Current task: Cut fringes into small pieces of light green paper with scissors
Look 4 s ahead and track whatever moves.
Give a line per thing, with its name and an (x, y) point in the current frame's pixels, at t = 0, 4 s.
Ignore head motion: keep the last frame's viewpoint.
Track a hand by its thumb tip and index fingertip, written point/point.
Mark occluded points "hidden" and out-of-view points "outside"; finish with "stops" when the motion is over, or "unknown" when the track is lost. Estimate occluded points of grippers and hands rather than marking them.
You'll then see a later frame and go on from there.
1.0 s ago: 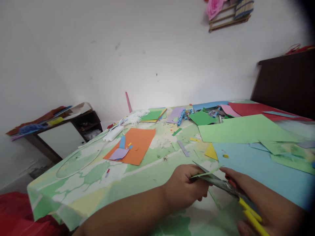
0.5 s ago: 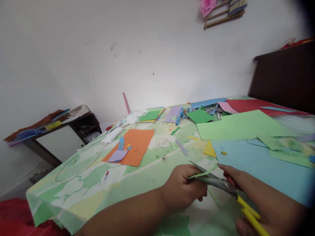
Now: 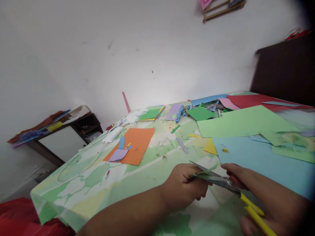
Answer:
right hand: (239, 214)/(223, 170) (241, 221)/(229, 169)

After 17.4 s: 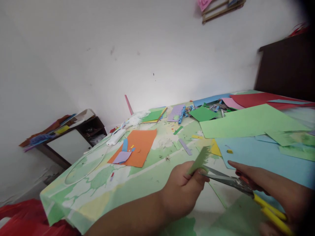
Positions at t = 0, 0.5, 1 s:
small light green paper piece: (199, 161) (207, 164) (206, 164)
left hand: (205, 169)/(201, 186) (207, 176)/(207, 188) (209, 176)/(207, 190)

